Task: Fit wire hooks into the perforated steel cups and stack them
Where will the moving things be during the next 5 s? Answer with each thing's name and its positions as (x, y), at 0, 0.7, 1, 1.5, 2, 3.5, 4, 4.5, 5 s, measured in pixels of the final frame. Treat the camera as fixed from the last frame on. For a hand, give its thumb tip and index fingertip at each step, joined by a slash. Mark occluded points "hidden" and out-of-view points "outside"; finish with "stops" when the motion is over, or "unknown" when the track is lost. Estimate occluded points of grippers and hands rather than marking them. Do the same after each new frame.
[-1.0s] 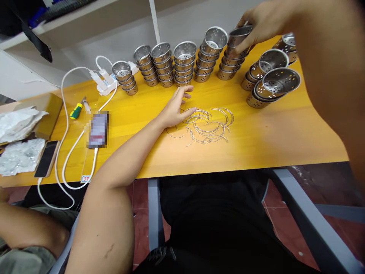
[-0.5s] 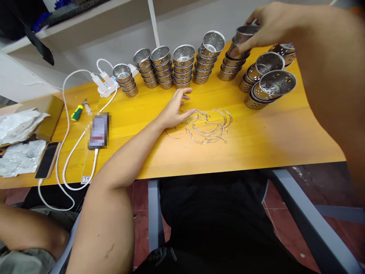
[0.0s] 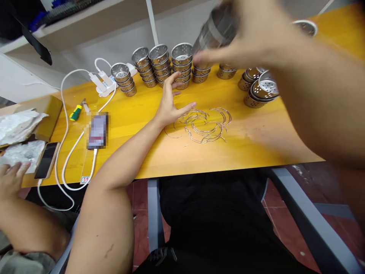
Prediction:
perforated steel cup: (211, 64) (178, 88) (177, 84) (176, 86) (178, 86) (177, 92) (184, 96) (186, 97) (181, 95)
perforated steel cup: (228, 52) (205, 80) (198, 91) (196, 94) (196, 94) (196, 94) hidden hidden hidden
left hand: (190, 109)/(178, 74) (183, 100)/(174, 75) (183, 95)/(171, 69) (183, 95)/(170, 71) (184, 98)/(172, 74) (186, 102)/(175, 79) (191, 115)/(184, 82) (191, 116)/(186, 84) (188, 109)/(186, 86)

